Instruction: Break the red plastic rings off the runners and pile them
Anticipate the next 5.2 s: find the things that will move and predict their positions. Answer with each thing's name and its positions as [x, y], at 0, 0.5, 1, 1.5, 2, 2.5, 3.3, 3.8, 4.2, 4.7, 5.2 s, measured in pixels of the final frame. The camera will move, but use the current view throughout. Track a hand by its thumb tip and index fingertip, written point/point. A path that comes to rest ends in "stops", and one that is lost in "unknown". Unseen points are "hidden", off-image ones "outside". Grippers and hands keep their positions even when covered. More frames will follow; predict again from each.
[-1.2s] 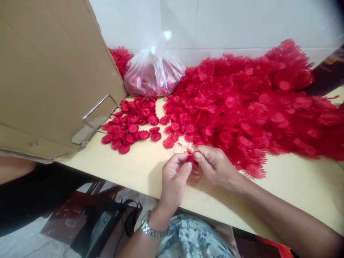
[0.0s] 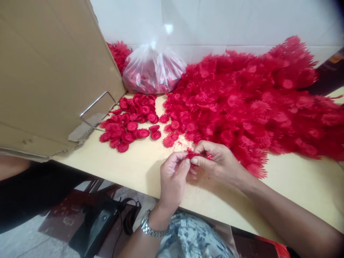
stack of red fringed flower pieces: [191, 156] [192, 158] [191, 160] [190, 159] [185, 163] [191, 157] [192, 159] [192, 159] [190, 165] [188, 158] [192, 158]
left hand: [190, 159]/[190, 159] [188, 159]/[189, 159] [187, 159]/[188, 160] [184, 157]/[185, 158] [179, 158]/[177, 160] [186, 157]/[186, 156] [191, 158]/[190, 162] [191, 161]/[188, 164] [187, 160]/[184, 166] [185, 158]/[183, 160] [190, 160]/[189, 157]
right hand: [191, 159]/[196, 164] [197, 156]/[194, 165] [195, 155]/[194, 152] [193, 155]/[194, 155] [212, 140]/[209, 146] [190, 160]/[194, 158] [194, 155]/[193, 160] [198, 152]/[198, 158] [210, 144]/[207, 148] [190, 160]/[192, 156] [191, 156]/[194, 169]

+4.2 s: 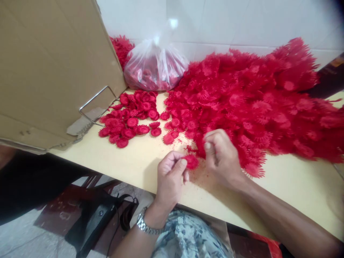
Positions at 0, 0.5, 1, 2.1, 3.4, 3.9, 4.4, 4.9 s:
stack of red fringed flower pieces: [190, 162] [189, 155] [192, 155] [186, 161] [192, 156] [192, 167] [191, 150] [198, 144]
left hand: [187, 157]/[184, 163] [186, 154]/[183, 157] [190, 157]/[189, 154] [183, 160]/[179, 163] [194, 158]/[191, 164] [190, 164]/[187, 169] [190, 150]/[188, 155] [193, 143]/[201, 147]
right hand: [211, 141]/[208, 146] [190, 156]/[193, 153] [191, 153]/[194, 166] [220, 130]/[216, 131] [193, 152]/[195, 160] [210, 138]/[208, 144] [228, 123]/[219, 126] [200, 148]/[195, 135]

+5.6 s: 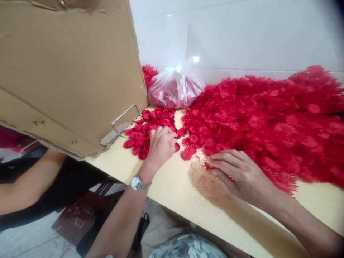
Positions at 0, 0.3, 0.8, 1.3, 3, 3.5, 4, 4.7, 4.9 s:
stack of red fringed flower pieces: [208, 166] [219, 166] [263, 192] [275, 196] hidden hidden hidden [223, 178] [214, 183]
left hand: [174, 139]/[178, 142] [215, 168]/[217, 168] [245, 185]/[254, 190] [266, 198]/[270, 200] [284, 211]/[279, 214] [276, 208]/[274, 214] [276, 195]/[278, 197] [217, 159]/[228, 177] [207, 156]/[216, 180]
right hand: [214, 170]/[209, 166] [225, 172]/[223, 160] [259, 193]/[265, 198] [280, 201]/[282, 199] unknown

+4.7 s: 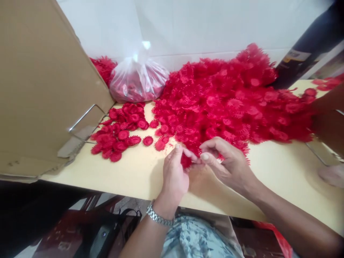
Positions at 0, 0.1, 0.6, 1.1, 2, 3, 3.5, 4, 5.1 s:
stack of red fringed flower pieces: [186, 160] [179, 167] [178, 160] hidden hidden [163, 157] hidden hidden [162, 153]
left hand: [179, 144]/[190, 158] [170, 144]/[181, 163] [171, 145]/[181, 149] [147, 142]/[160, 129] unknown
right hand: [202, 154]/[201, 153] [205, 149]/[203, 149] [182, 140]/[175, 140] [152, 147]/[141, 135] [158, 133]/[152, 118] [161, 120]/[153, 123] [144, 133]/[139, 126] [141, 150]/[138, 134] [166, 108]/[153, 118]

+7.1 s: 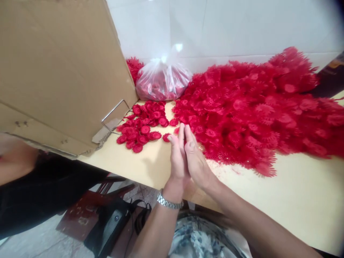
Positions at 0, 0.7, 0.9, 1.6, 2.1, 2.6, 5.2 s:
stack of red fringed flower pieces: hidden [181, 151] [189, 155] hidden hidden hidden hidden
left hand: [167, 137]/[187, 124] [173, 145]/[175, 132] [181, 150]/[186, 138] [164, 136]/[180, 125] [169, 138]/[191, 130] [165, 135]/[186, 122] unknown
right hand: [186, 144]/[185, 124] [181, 157]/[182, 143] [188, 154]/[185, 152] [174, 143]/[165, 129] [181, 125]/[171, 140] [179, 130]/[172, 117] [168, 137]/[165, 119]

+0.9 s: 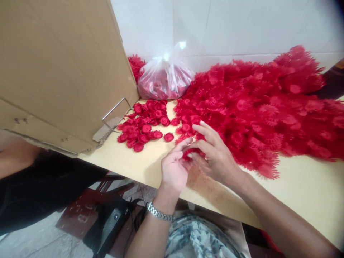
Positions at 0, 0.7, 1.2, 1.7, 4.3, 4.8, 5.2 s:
stack of red fringed flower pieces: [191, 154] hidden hidden hidden hidden [186, 148] [188, 157]
left hand: [183, 149]/[189, 137] [166, 134]/[183, 123] [171, 137]/[194, 129] [167, 134]/[189, 120] unknown
right hand: [190, 153]/[187, 151] [176, 141]/[167, 128] [184, 123]/[173, 139] [182, 129]/[175, 115] [171, 136]/[168, 117] [190, 109]/[179, 110] [200, 138]/[194, 140]

